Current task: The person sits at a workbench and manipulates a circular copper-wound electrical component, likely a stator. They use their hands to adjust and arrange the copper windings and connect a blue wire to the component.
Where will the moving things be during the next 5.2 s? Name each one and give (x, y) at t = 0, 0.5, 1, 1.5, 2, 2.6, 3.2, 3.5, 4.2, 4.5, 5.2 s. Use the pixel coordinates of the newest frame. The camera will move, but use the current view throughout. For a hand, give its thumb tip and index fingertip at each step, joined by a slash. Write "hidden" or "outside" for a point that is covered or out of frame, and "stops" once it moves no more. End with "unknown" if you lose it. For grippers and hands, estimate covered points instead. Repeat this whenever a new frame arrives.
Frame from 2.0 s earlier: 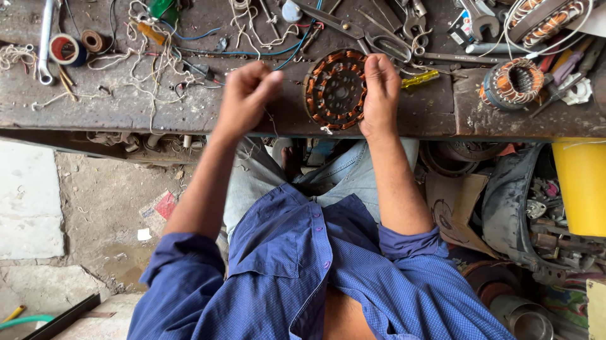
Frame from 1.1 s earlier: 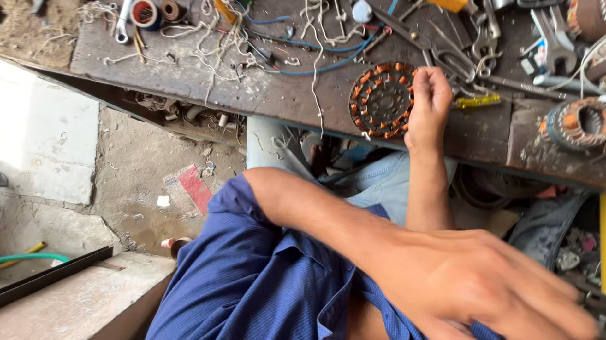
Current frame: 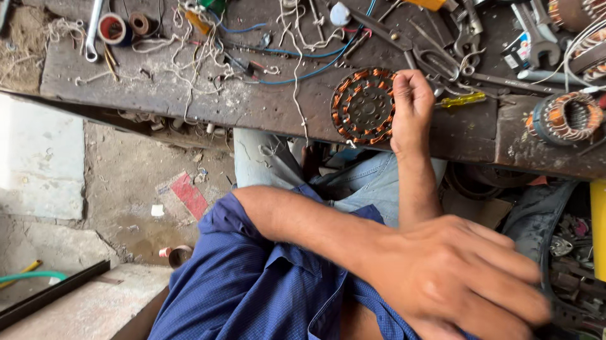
left hand: outside/(503, 324) (395, 132)/(394, 102) (355, 89)/(350, 78) (356, 96)/(350, 79) (355, 97)/(356, 80) (347, 85)/(352, 86) (357, 87)/(357, 87) (360, 83)/(359, 84) (343, 79)/(360, 76) (353, 86)/(358, 72) (362, 82)/(362, 67)
right hand: (400, 74)/(392, 83) (402, 74)/(394, 83) (390, 81)/(400, 71) (365, 93)/(373, 89) (367, 93)/(378, 82) (403, 84)/(397, 80) (406, 81)/(397, 78) (392, 83)/(398, 71) (387, 83)/(389, 81) (390, 82)/(396, 79) (477, 95)/(437, 99)

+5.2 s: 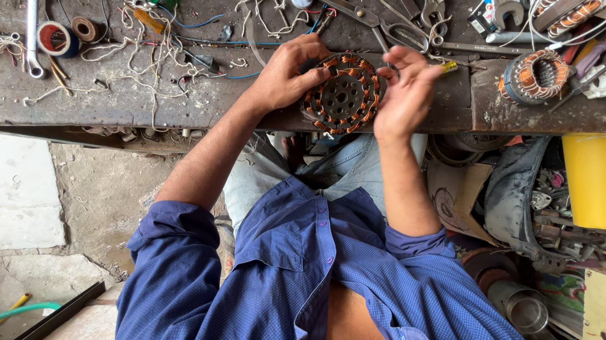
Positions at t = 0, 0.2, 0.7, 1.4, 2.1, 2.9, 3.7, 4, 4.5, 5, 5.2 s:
flat round copper-wound stator: (341, 94) (341, 91) (340, 93) (356, 83) (367, 110) (366, 119) (355, 121) (349, 117) (328, 118) (343, 98) (345, 93)
left hand: (327, 75)/(326, 59) (326, 69)/(324, 56) (327, 68)/(323, 59) (343, 82)/(347, 59) (358, 125)/(367, 101) (355, 144)/(376, 110) (345, 115)/(346, 112) (339, 94)/(339, 98) (211, 43)/(215, 35) (247, 71)/(216, 41) (334, 103)/(326, 53)
right hand: (443, 73)/(405, 82) (483, 82)/(426, 65) (405, 93)/(394, 81) (377, 106)/(383, 94) (387, 115)/(389, 112) (377, 124)/(392, 117) (372, 125)/(380, 106) (353, 132)/(368, 105) (334, 122)/(353, 99) (357, 94)/(377, 75) (356, 87)/(375, 66)

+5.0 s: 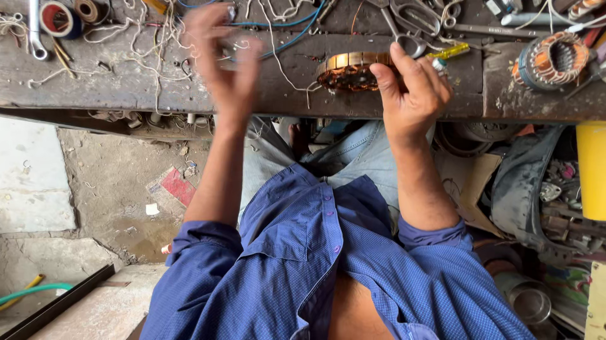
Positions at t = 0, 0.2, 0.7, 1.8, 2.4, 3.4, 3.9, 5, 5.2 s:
flat round copper-wound stator: (356, 72) (358, 67) (369, 61) (356, 61) (353, 63) (351, 61) (357, 63) (357, 57) (359, 56)
left hand: (255, 45)/(223, 13) (346, 78)/(339, 23) (356, 40)/outside (349, 51)/(347, 46) (322, 35)/(332, 25) (324, 40)/(331, 34) (346, 63)/(347, 52) (351, 67)/(350, 48) (351, 65)/(349, 47)
right hand: (371, 67)/(392, 46) (370, 59)/(390, 36) (383, 55)/(402, 34) (384, 62)/(389, 35) (383, 60)/(386, 35) (384, 59)/(384, 34) (382, 62)/(393, 33) (357, 65)/(359, 49) (360, 64)/(355, 52)

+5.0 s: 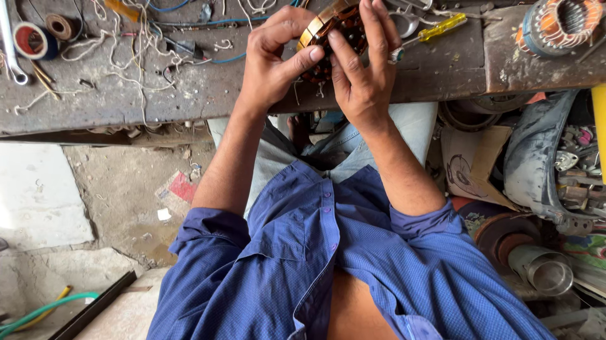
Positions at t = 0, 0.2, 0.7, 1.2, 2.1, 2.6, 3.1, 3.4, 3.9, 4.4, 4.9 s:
flat round copper-wound stator: (331, 40) (333, 39) (338, 40) (336, 39) (328, 49) (327, 42) (321, 37) (316, 37) (314, 37) (314, 30) (309, 17)
left hand: (324, 53)/(322, 31) (324, 50)/(321, 29) (324, 58)/(322, 30) (300, 23)/outside (308, 27)/(309, 30) (300, 22)/(307, 17) (296, 9)/outside (298, 10)/outside (297, 16)/outside (292, 2)/outside (292, 3)/outside
right hand: (334, 48)/(332, 31) (338, 46)/(329, 35) (341, 45)/outside (355, 40)/(375, 2) (350, 46)/(366, 7) (349, 35)/outside (343, 33)/outside (337, 31)/outside (318, 42)/outside (314, 45)/(348, 1) (313, 26)/outside

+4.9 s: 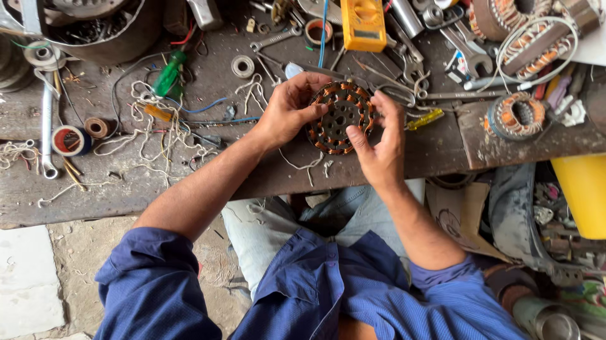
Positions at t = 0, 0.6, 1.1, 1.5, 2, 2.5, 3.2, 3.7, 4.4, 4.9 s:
flat round copper-wound stator: (341, 117) (318, 104) (317, 106) (317, 105) (308, 113) (309, 111) (310, 111) (320, 115) stops
left hand: (326, 107)/(331, 80) (306, 78)/(308, 66) (306, 80)/(308, 69) (306, 76)/(307, 62) (292, 70)/(304, 73) (303, 71)/(310, 84) (300, 71)/(310, 86) (314, 90)/(316, 99) (313, 87)/(318, 85) (310, 90)/(315, 82)
right hand: (348, 125)/(376, 91) (332, 77)/(334, 67) (327, 91)/(330, 81) (327, 92)/(332, 80) (318, 101)/(323, 92) (317, 104)/(326, 93) (322, 100)/(324, 91) (326, 113)/(329, 85) (346, 101)/(333, 74) (329, 99)/(334, 83)

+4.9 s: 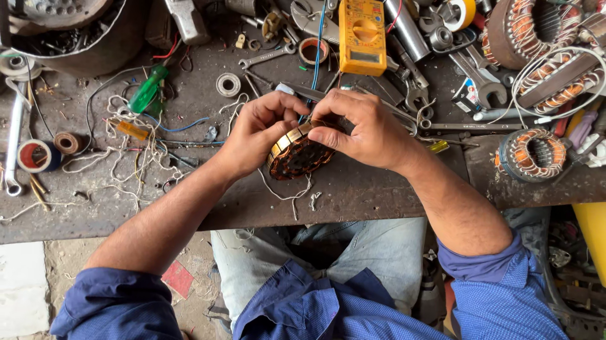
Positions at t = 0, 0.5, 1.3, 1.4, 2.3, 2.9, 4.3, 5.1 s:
flat round copper-wound stator: (303, 149) (301, 144) (297, 140) stops
left hand: (295, 124)/(301, 116) (292, 129)/(297, 127) (292, 126)/(292, 125) (292, 127)/(293, 124) (293, 120)/(293, 119) (293, 118)/(292, 115) stops
right hand: (310, 139)/(318, 121) (316, 136)/(317, 112) (307, 132)/(301, 117) (308, 132)/(304, 120) (310, 119)/(311, 111) (301, 135)/(296, 118) (308, 138)/(316, 133) (314, 132)/(318, 121)

